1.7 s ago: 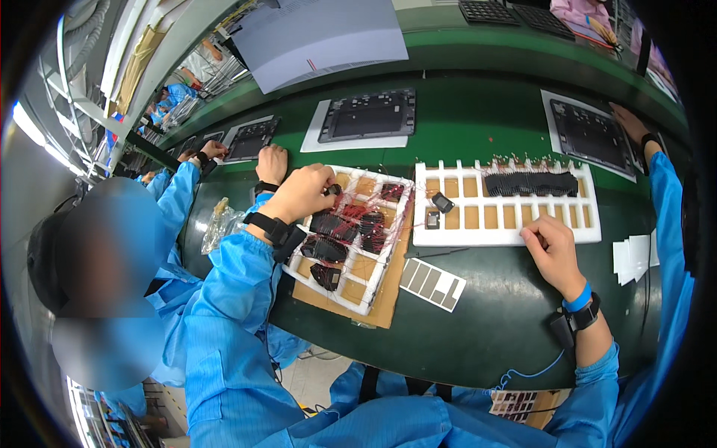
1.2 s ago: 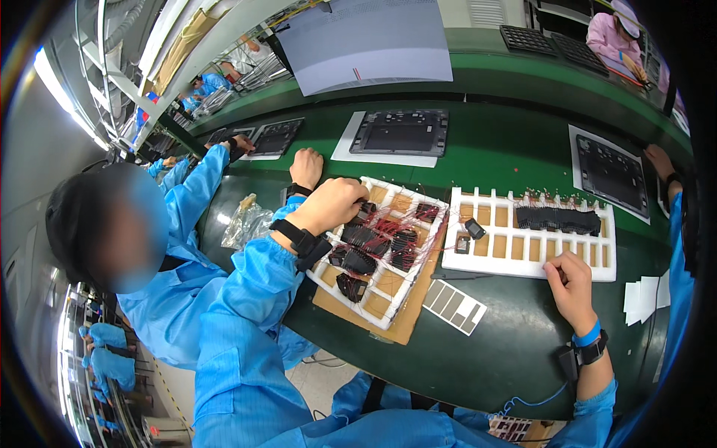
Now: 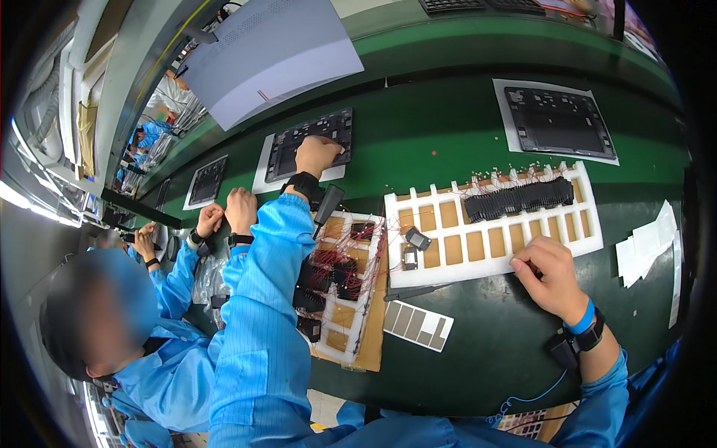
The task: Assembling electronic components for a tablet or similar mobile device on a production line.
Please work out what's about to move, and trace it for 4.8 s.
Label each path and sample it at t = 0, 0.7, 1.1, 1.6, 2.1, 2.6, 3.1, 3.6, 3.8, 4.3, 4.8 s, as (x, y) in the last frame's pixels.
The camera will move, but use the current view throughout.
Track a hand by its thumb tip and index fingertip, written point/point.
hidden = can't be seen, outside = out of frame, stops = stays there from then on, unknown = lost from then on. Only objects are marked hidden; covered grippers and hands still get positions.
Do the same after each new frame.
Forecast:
small black wired speaker module: (418, 239) (418, 239) (418, 239) (418, 239) (418, 239) (409, 233) (436, 216) (582, 103) (567, 95) (548, 101) (536, 100)
left hand: (339, 148)/(334, 149) (331, 149)/(327, 153) (337, 148)/(333, 146) (331, 152)/(327, 150) (289, 98)/(295, 116) (391, 368)/(398, 376) (408, 351)/(413, 357) (424, 364)/(425, 366) (425, 369)/(425, 370) (427, 376)/(427, 376) (428, 375)/(427, 376)
right hand: (517, 263)/(521, 265) (516, 265)/(521, 266) (515, 264)/(520, 266) (517, 266)/(522, 267) (505, 257)/(510, 256) (408, 239)/(419, 223) (442, 221)/(446, 217) (586, 85)/(576, 87) (561, 92)/(567, 92) (546, 106)/(557, 101) (538, 104)/(543, 102)

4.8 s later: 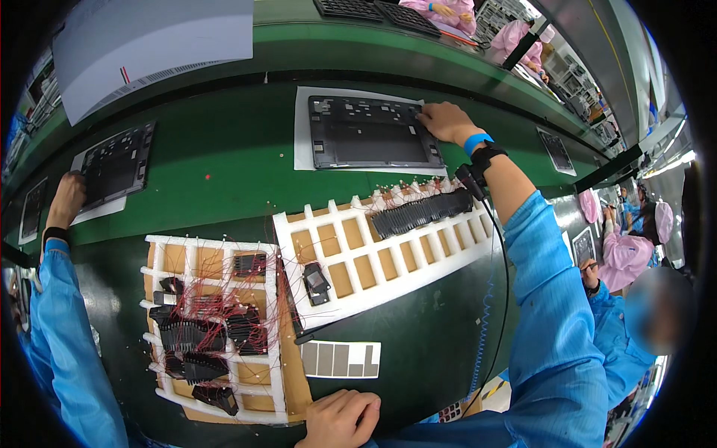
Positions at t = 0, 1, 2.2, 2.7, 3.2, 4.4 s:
small black wired speaker module: (171, 286) (171, 286) (171, 286) (172, 275) (110, 269) (389, 254)
left hand: (375, 401)/(374, 402) (375, 398)/(373, 398) (318, 428)/(315, 429) (173, 293)/(156, 281) (108, 274)/(99, 277) (393, 254)/(387, 255)
right hand: (421, 118)/(424, 116) (409, 118)/(419, 129) (394, 111)/(398, 109) (477, 176)/(477, 170) (482, 216)/(480, 208) (413, 291)/(420, 281)

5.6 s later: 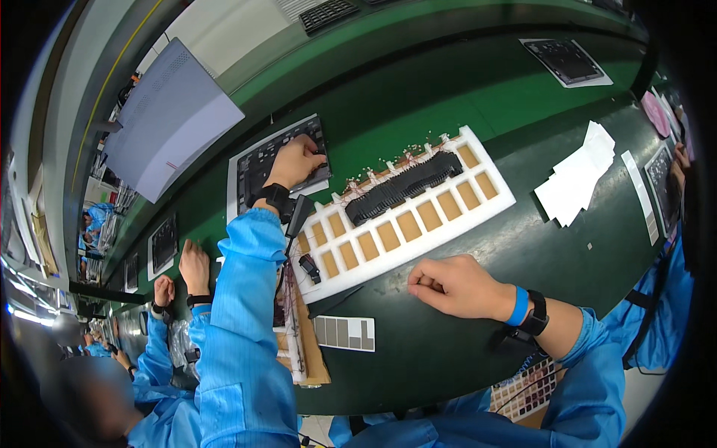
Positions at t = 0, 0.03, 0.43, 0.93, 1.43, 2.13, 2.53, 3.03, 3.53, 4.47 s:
left hand: (321, 159)/(312, 151) (321, 159)/(311, 151) (316, 166)/(310, 155) (312, 168)/(307, 164) (307, 166)/(300, 167) (277, 182)/(285, 171) (284, 199)/(291, 181) (288, 190)/(282, 188) (262, 180)/(266, 171) (354, 358)/(357, 351)
right hand: (415, 290)/(419, 286) (415, 290)/(419, 286) (415, 290)/(419, 286) (414, 291)/(419, 285) (415, 291)/(419, 287) (415, 291)/(418, 285) (418, 291)/(422, 286) (420, 291)/(425, 287) (422, 288)/(424, 283) (324, 255)/(323, 235)

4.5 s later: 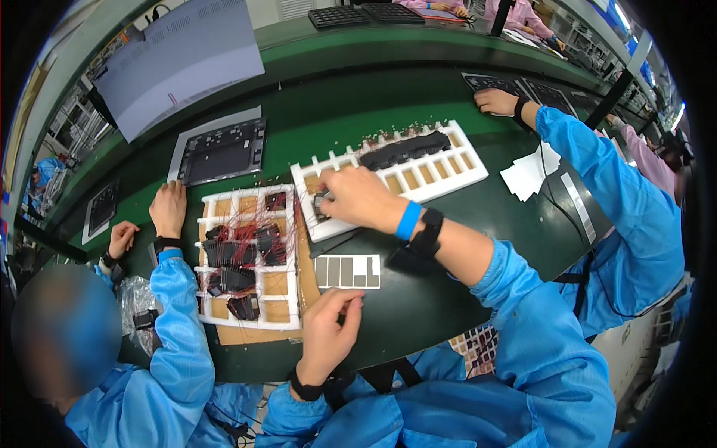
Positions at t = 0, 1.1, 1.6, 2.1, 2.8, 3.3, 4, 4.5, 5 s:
small black wired speaker module: (322, 200) (386, 178) (389, 193) (382, 192) (372, 191) (368, 193) (387, 196) (382, 193) (374, 195)
right hand: (329, 202)/(329, 186) (383, 187)/(383, 172) (383, 198)/(382, 184) (379, 197)/(379, 184) (369, 200)/(365, 179) (366, 203)/(362, 179) (380, 208)/(379, 187) (380, 205)/(379, 183) (372, 210)/(374, 179)

